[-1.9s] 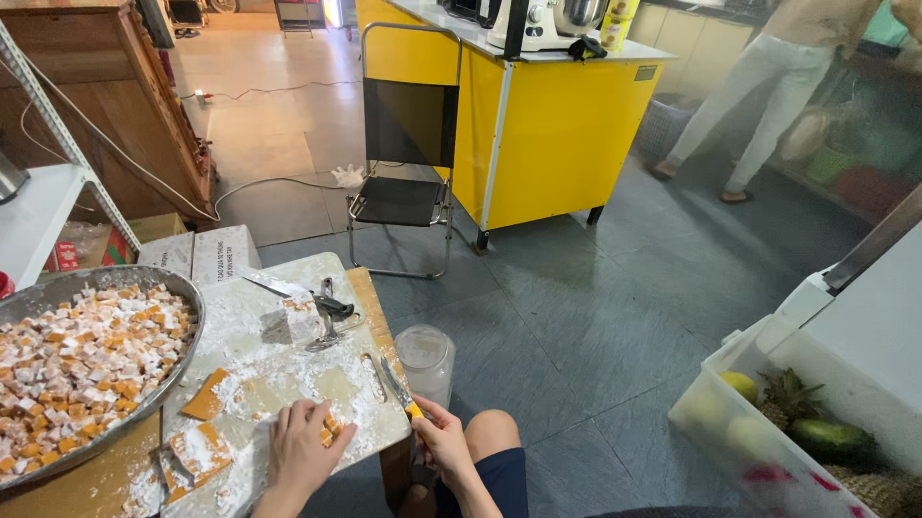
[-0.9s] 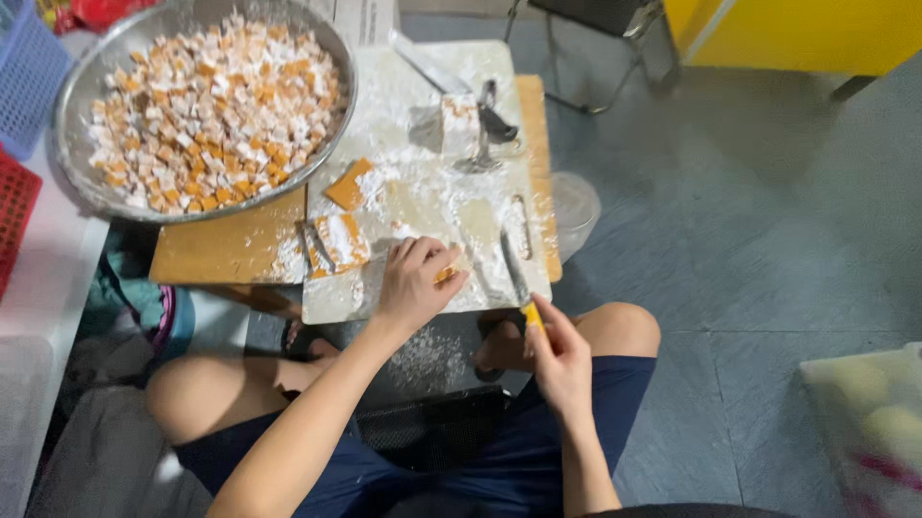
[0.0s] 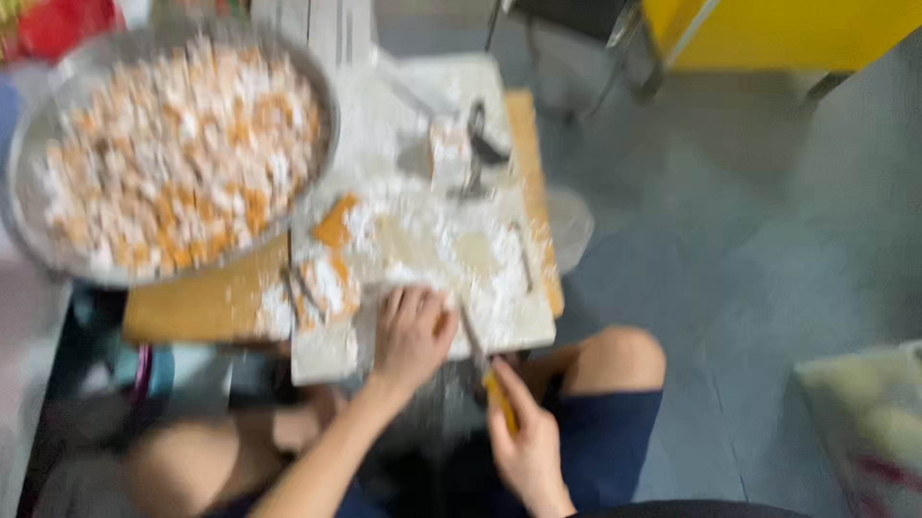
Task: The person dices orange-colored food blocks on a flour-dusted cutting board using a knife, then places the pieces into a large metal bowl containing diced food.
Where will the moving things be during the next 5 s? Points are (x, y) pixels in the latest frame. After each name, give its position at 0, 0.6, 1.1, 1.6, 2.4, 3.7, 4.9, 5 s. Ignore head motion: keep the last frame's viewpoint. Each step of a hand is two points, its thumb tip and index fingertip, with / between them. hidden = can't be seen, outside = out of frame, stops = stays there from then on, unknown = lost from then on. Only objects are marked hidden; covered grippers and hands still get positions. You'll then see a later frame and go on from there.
yellow-handled knife: (484, 368) (447, 361) (442, 351) (284, 230) (511, 311) (501, 320) stops
bunch of diced orange pieces: (436, 322) (428, 332) (416, 336) (385, 372) (413, 364) (408, 384) (419, 360) hidden
left hand: (449, 315)/(442, 317) (440, 315)/(434, 316) (427, 309)/(420, 311) (252, 148)/(243, 149) (437, 330)/(417, 308) (431, 366)/(407, 337) (439, 336)/(414, 339) (428, 319)/(406, 332)
right hand: (496, 412)/(496, 370) (450, 364)/(452, 338) (438, 371)/(442, 336) (302, 266)/(285, 221) (507, 342)/(515, 313) (500, 354)/(507, 318) (507, 362)/(514, 327) (508, 365)/(512, 328)

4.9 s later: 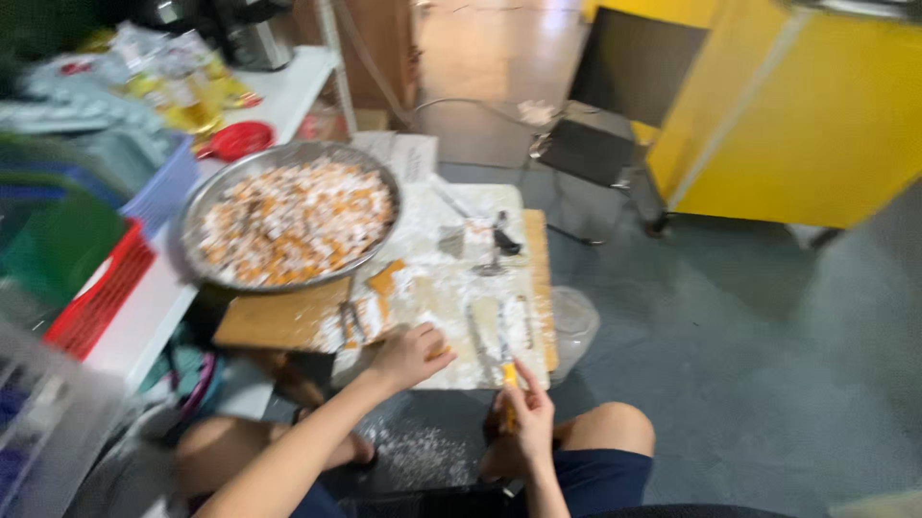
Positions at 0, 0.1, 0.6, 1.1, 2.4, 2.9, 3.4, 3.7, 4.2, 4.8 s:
yellow-handled knife: (507, 363) (506, 361) (500, 364) (500, 363) (502, 360) (471, 365) (486, 362) (492, 360) (474, 369) (493, 361)
flour-dusted orange slab: (385, 278) (385, 278) (395, 272) (409, 279) (415, 282) (451, 336) (443, 336) (442, 330) (451, 344) (449, 332)
left hand: (453, 359)/(434, 359) (447, 338)/(429, 346) (394, 275)/(394, 261) (411, 298)/(400, 279) (417, 286)/(424, 286) (447, 334)/(452, 326) (437, 337)/(435, 324) (434, 333)/(438, 323) (428, 328)/(439, 326) (430, 319)/(436, 311)
right hand: (507, 392)/(516, 366) (507, 393)/(514, 366) (504, 395)/(509, 367) (504, 394)/(509, 367) (504, 394)/(509, 368) (481, 401)/(483, 376) (492, 395)/(492, 375) (496, 393)/(499, 375) (486, 396)/(487, 379) (501, 389)/(501, 379)

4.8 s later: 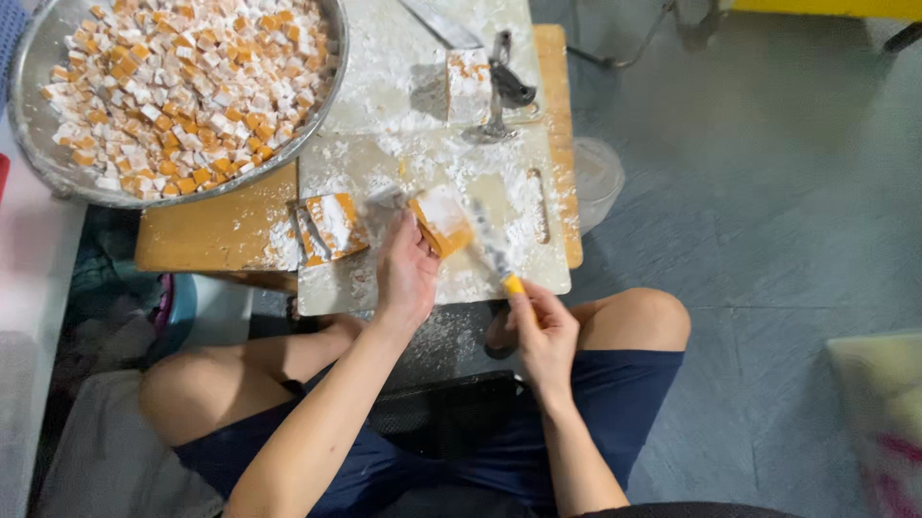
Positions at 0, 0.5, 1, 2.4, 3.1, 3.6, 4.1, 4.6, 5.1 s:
yellow-handled knife: (501, 268) (521, 263) (489, 274) (456, 268) (458, 274) (448, 268) (449, 274) (438, 272) (436, 268)
flour-dusted orange slab: (442, 220) (447, 267) (428, 269) (436, 246) stops
left hand: (413, 222)/(421, 207) (445, 280)/(451, 269) (412, 311)/(432, 252) (447, 276)/(438, 236) (445, 281)/(423, 234) (443, 278)/(424, 233) (442, 277)/(424, 233) (438, 287)/(414, 240) (439, 281)/(415, 234)
right hand: (513, 302)/(512, 288) (532, 296)/(532, 280) (500, 313)/(504, 289) (477, 328)/(465, 289) (478, 333)/(467, 292) (472, 329)/(457, 289) (466, 333)/(457, 294) (458, 332)/(440, 291) (461, 329)/(439, 285)

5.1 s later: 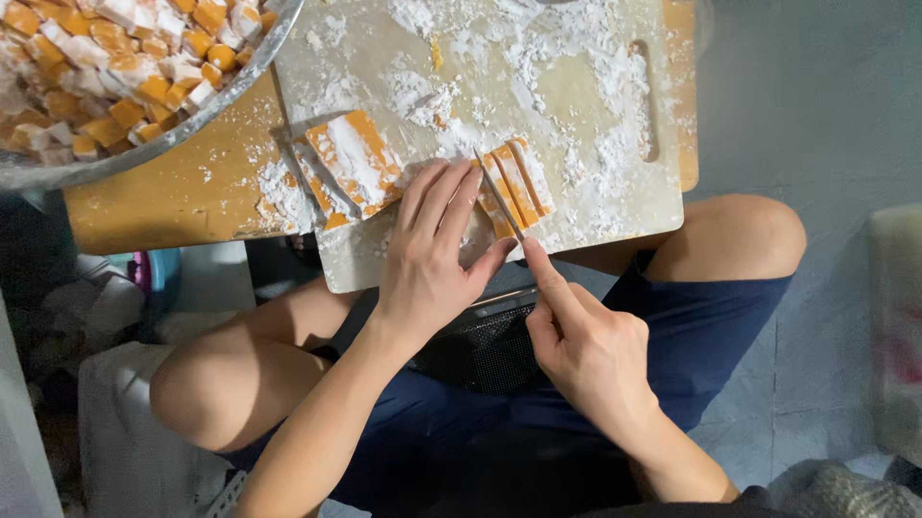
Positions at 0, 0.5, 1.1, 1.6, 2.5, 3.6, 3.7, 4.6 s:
yellow-handled knife: (513, 223) (509, 225) (518, 243) (619, 239) (548, 227) (515, 225) (515, 228) (500, 230)
flour-dusted orange slab: (511, 189) (508, 189) (511, 195) (528, 205) (500, 216) (488, 215) stops
left hand: (517, 241)/(480, 178) (513, 241)/(476, 181) (498, 265)/(476, 213) (514, 237)/(555, 188) (534, 251)/(503, 195) (508, 238)/(482, 194) (510, 243)/(482, 195) (485, 259)/(452, 203)
right hand: (555, 304)/(525, 253) (541, 300)/(526, 255) (557, 321)/(534, 272) (628, 307)/(632, 254) (567, 304)/(560, 254) (552, 305)/(537, 256) (548, 305)/(528, 255) (538, 307)/(515, 261)

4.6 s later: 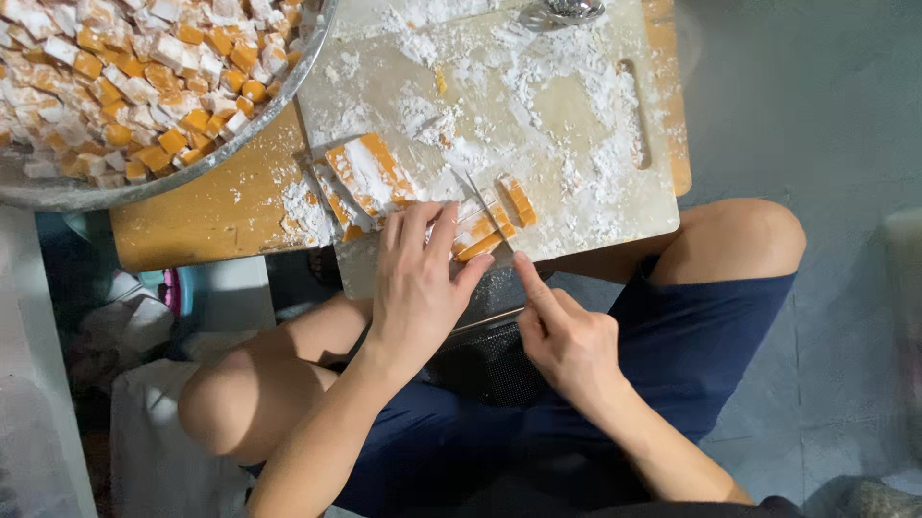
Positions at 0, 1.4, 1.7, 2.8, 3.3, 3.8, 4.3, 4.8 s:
yellow-handled knife: (503, 237) (494, 252) (486, 252) (474, 254) (481, 259) (581, 237) (563, 266) (531, 269)
flour-dusted orange slab: (487, 222) (487, 221) (487, 220) (476, 219) (482, 223) (513, 233) (527, 249) (508, 240)
left hand: (489, 265)/(458, 214) (470, 280)/(441, 227) (473, 276)/(441, 225) (463, 272)/(434, 226) (466, 276)/(435, 230) (549, 265)/(509, 189) (560, 245)/(524, 219) (551, 220)/(510, 194)
right hand: (541, 310)/(517, 265) (532, 319)/(510, 277) (527, 321)/(499, 277) (519, 320)/(496, 282) (516, 315)/(495, 268) (590, 289)/(594, 243) (580, 320)/(572, 267) (540, 311)/(534, 258)

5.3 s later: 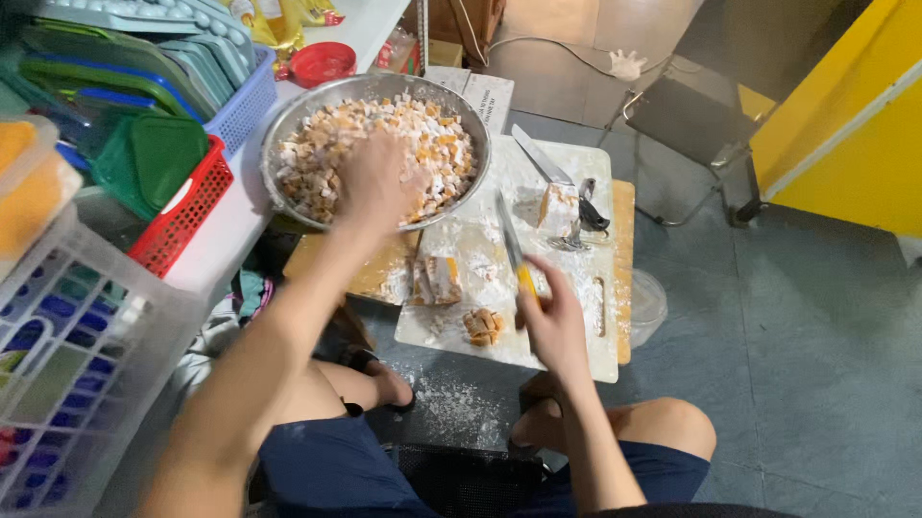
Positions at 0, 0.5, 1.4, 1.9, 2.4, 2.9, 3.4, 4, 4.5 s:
yellow-handled knife: (519, 265) (516, 368) (506, 345) (533, 302) (499, 375) (486, 367) (525, 231) (594, 276) (605, 282)
flour-dusted orange slab: (483, 327) (496, 327) (492, 315) (467, 341) hidden hidden hidden hidden hidden
orange slab with a white flour stripe: (442, 279) (442, 279) (442, 279) (442, 279) (442, 279) (442, 279) (442, 279) (447, 281) (530, 310)
left hand: (436, 189)/(413, 168) (522, 338)/(494, 320) (511, 301)/(499, 292) (437, 223)/(420, 198) (485, 341)/(482, 326) (478, 326)/(479, 309) (397, 187)/(391, 174) (453, 318)/(459, 262) (542, 348)/(539, 288)
right hand: (522, 297)/(523, 259) (517, 401)/(520, 375) (503, 367)/(502, 344) (535, 331)/(536, 298) (502, 402)/(502, 376) (486, 388)/(485, 359) (531, 264)/(533, 230) (593, 307)/(600, 283) (604, 309)/(610, 286)

